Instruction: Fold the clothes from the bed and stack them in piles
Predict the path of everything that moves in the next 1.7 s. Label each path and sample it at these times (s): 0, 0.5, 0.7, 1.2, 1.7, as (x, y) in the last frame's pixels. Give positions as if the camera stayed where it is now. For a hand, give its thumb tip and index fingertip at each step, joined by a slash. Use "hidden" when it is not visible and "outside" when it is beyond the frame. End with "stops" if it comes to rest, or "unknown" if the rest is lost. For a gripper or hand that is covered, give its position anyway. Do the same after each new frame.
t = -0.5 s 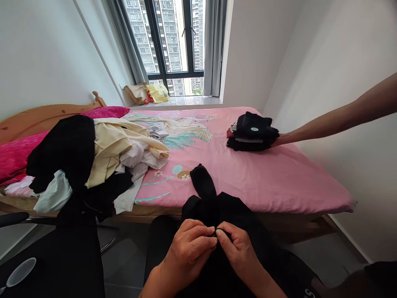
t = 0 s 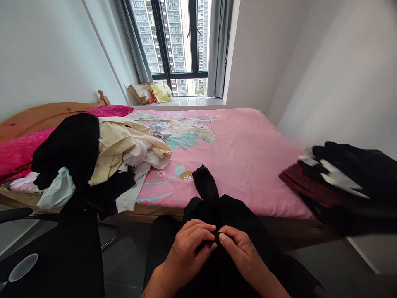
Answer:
left hand: (213, 244)/(215, 242) (214, 240)/(215, 245) (222, 232)/(224, 240) (214, 237)/(218, 236) (219, 238)/(224, 244)
right hand: (220, 234)/(216, 246) (218, 232)/(219, 246) (225, 220)/(227, 236) (225, 237)/(222, 244) (225, 222)/(234, 239)

